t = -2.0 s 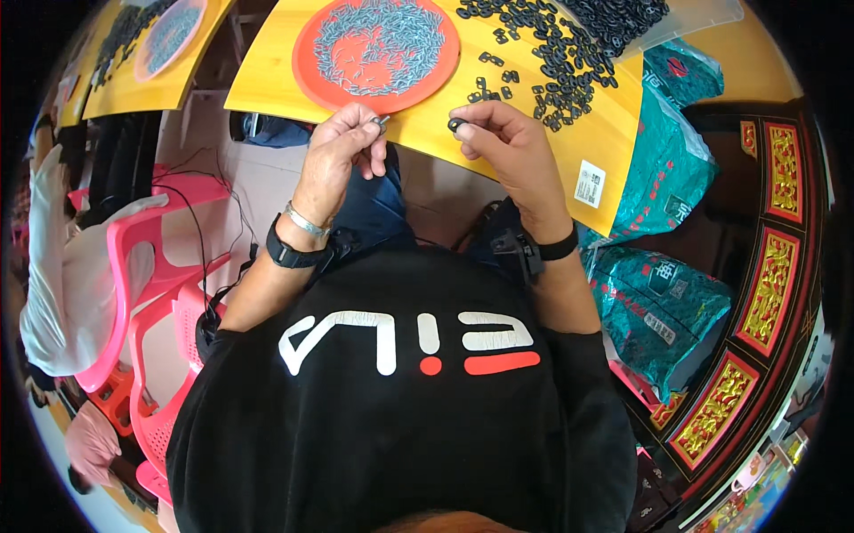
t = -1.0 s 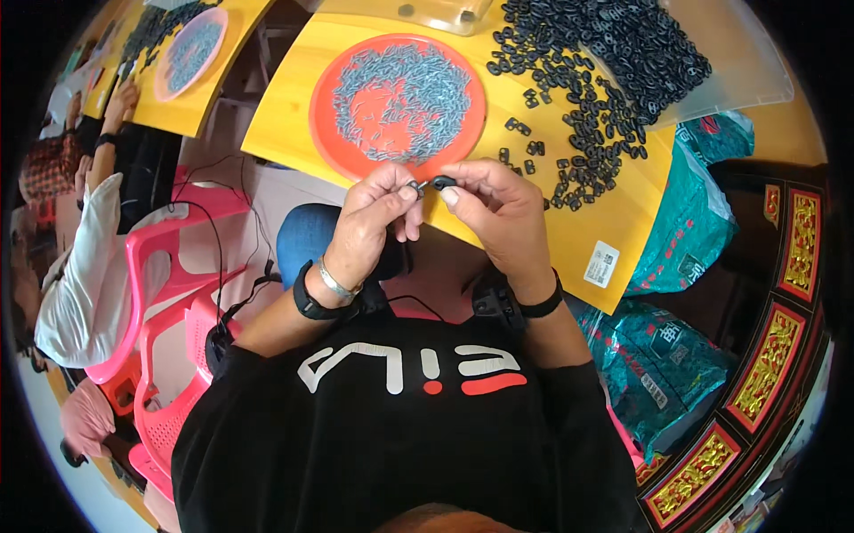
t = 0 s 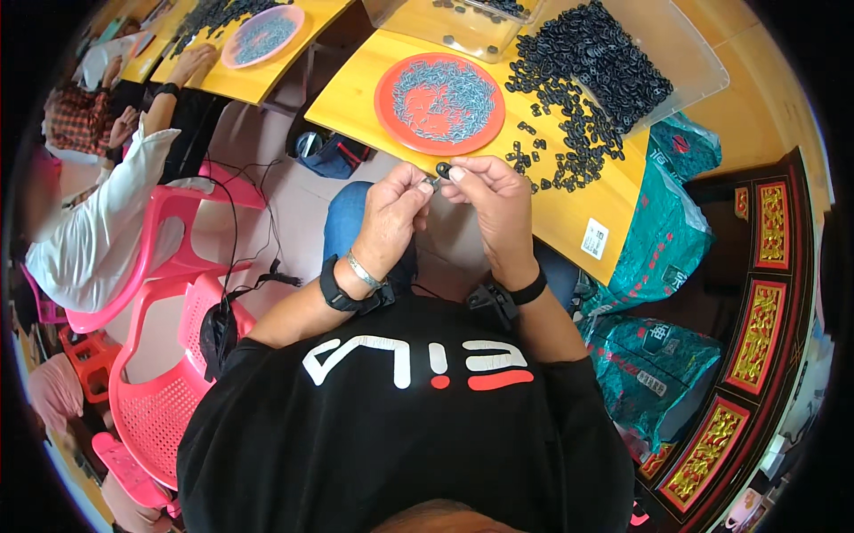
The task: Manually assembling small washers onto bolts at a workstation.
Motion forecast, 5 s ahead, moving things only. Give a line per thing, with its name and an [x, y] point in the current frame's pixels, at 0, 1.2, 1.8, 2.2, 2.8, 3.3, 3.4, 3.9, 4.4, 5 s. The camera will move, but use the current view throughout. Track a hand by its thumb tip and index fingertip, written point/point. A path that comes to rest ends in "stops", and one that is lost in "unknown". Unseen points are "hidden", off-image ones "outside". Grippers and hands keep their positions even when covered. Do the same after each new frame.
black oval plastic housing: [444, 169] [450, 180] [443, 197] [447, 202] [445, 205] [440, 201] [441, 201] [439, 198] [442, 199] [446, 195]
left hand: [428, 185]/[428, 194] [436, 192]/[436, 198] [442, 211]/[437, 186] [443, 215]/[439, 195] [433, 208]/[432, 212] [426, 203]/[426, 211] [427, 204]/[426, 210] [429, 198]/[429, 210] [430, 201]/[427, 208] [441, 215]/[436, 190]
right hand: [457, 171]/[453, 164] [449, 197]/[450, 169] [450, 215]/[442, 185] [452, 221]/[447, 189] [451, 223]/[440, 195] [445, 222]/[436, 193] [445, 221]/[436, 192] [447, 217]/[438, 188] [447, 218]/[439, 190] [453, 211]/[446, 183]

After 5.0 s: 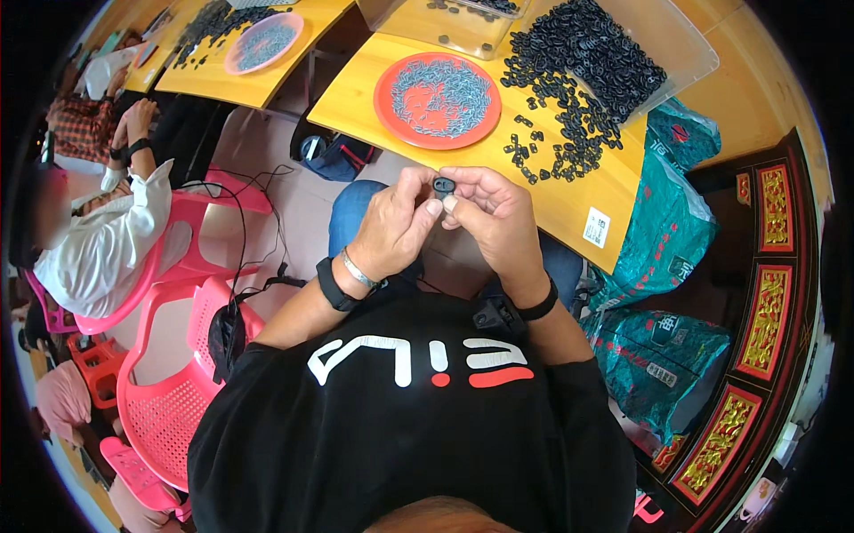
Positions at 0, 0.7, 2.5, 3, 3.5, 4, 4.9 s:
left hand: [439, 205]/[434, 181] [431, 208]/[429, 185] [357, 203]/[357, 205] [331, 199]/[337, 198] [335, 199]/[337, 196] [335, 195]/[334, 196] [433, 182]/[430, 186]
right hand: [451, 201]/[443, 173] [446, 209]/[438, 184] [434, 216]/[429, 220] [405, 216]/[401, 221] [371, 209]/[367, 213] [367, 228]/[365, 229] [433, 248]/[434, 242]

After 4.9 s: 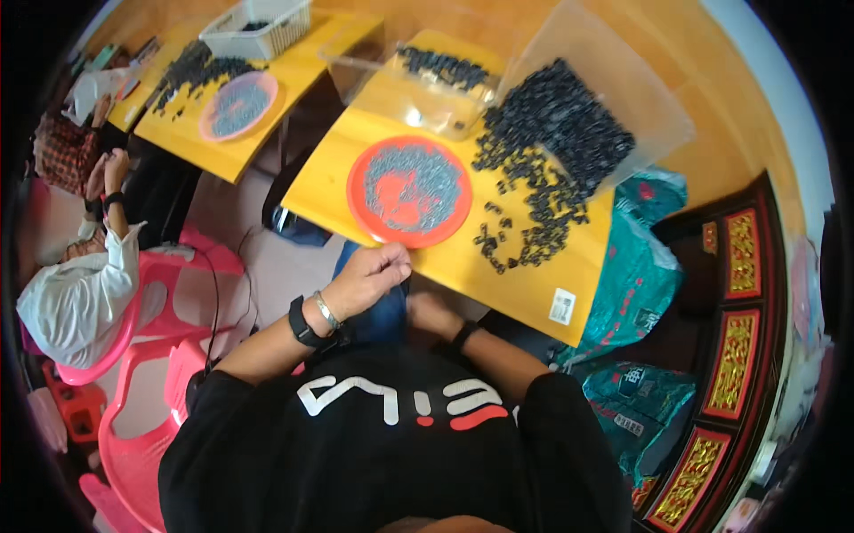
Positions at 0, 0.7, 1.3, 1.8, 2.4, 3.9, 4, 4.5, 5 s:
left hand: [407, 276]/[403, 277] [417, 285]/[421, 296] [408, 284]/[413, 296] [412, 288]/[415, 293] [417, 291]/[417, 298] [389, 235]/[392, 243] stops
right hand: [405, 317]/[405, 311] [431, 297]/[426, 284] [419, 303]/[421, 287] [420, 302]/[424, 288] [427, 293]/[426, 290] [409, 202]/[412, 193] [401, 199]/[403, 189] [413, 184]/[415, 182] [419, 187]/[419, 183]

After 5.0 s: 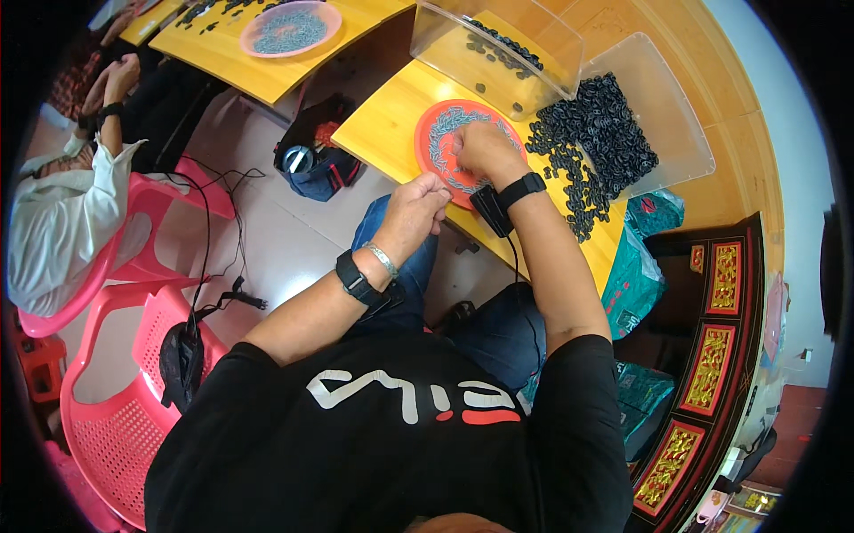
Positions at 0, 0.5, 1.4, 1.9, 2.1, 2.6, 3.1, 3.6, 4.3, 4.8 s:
small metal spring: hidden hidden hidden hidden hidden hidden hidden hidden [488, 174] [466, 205]
left hand: [445, 190]/[448, 199] [444, 192]/[447, 200] [442, 188]/[444, 197] [442, 189]/[445, 196] [442, 188]/[445, 196] [443, 188]/[446, 197] [442, 188]/[444, 197] [441, 188]/[444, 197] [445, 196]/[446, 204] [454, 210]/[450, 212]
right hand: [464, 156]/[464, 152] [474, 150]/[477, 147] [461, 165]/[459, 162] [472, 152]/[475, 148] [476, 148]/[476, 144] [480, 154]/[481, 148] [479, 161]/[478, 164] [481, 165]/[481, 165] [496, 172]/[492, 172] [476, 201]/[471, 204]

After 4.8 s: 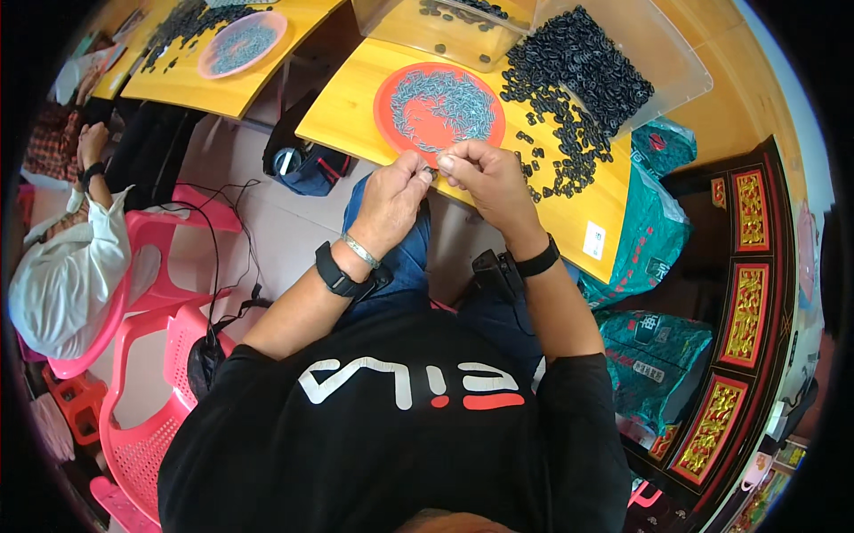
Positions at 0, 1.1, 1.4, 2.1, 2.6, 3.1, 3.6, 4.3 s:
small black insert with springs: [427, 171] hidden hidden [416, 164] [413, 170] [410, 171] [422, 170] [432, 178]
left hand: [426, 175]/[424, 179] [427, 180]/[431, 191] [431, 177]/[435, 187] [412, 167]/[416, 173] [409, 172]/[414, 178] [404, 171]/[408, 179] [419, 173]/[419, 183] [426, 179]/[428, 189]
right hand: [444, 160]/[441, 165] [437, 175]/[436, 181] [451, 178]/[446, 172] [724, 493]/[708, 500] [711, 503]/[703, 494] [642, 169]/[633, 160] [563, 147]/[559, 147] [544, 143]/[533, 132]

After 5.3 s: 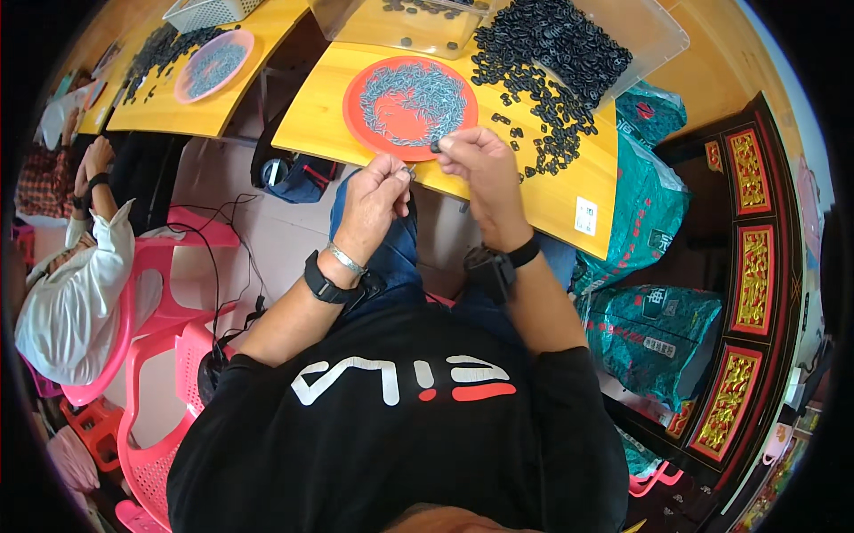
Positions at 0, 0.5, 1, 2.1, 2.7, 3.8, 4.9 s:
small black insert with springs: [408, 171] [406, 170] [407, 173] hidden hidden hidden [426, 196]
black oval plastic housing: [436, 145] [423, 165] [421, 162] [418, 172] [432, 183] [435, 187] [436, 195]
left hand: [403, 174]/[407, 182] [403, 171]/[409, 178] [405, 173]/[405, 186] [406, 177]/[409, 190] [427, 194]/[421, 185] [425, 190]/[419, 207] [424, 203]/[418, 214]
right hand: [448, 141]/[449, 138] [435, 162]/[432, 159] [435, 159]/[432, 153] [415, 188]/[420, 164] [440, 197]/[437, 175] [434, 207]/[430, 177] [447, 199]/[437, 180]

